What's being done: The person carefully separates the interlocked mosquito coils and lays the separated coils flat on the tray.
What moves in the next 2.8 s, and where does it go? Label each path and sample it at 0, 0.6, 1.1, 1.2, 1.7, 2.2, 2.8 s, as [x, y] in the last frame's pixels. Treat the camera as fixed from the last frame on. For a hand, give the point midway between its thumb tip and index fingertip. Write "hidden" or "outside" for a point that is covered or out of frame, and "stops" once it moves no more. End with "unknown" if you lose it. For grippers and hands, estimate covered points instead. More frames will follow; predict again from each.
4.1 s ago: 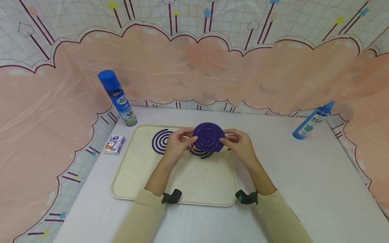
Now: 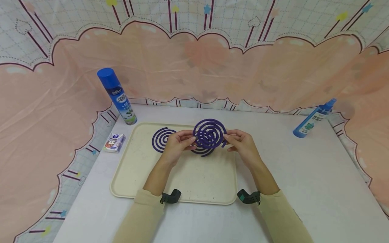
purple spiral mosquito coil: [210, 134] [194, 129] [176, 140] [174, 144] [166, 162] [161, 168] [160, 168]
purple spiral mosquito coil: [210, 137] [222, 131] [219, 143] [217, 146] [207, 163] [203, 171] [204, 172]
left hand: [191, 136] [177, 132] [159, 140] [156, 144] [148, 159] [145, 171] [145, 172]
right hand: [221, 135] [230, 131] [226, 142] [225, 145] [215, 159] [211, 169] [211, 172]

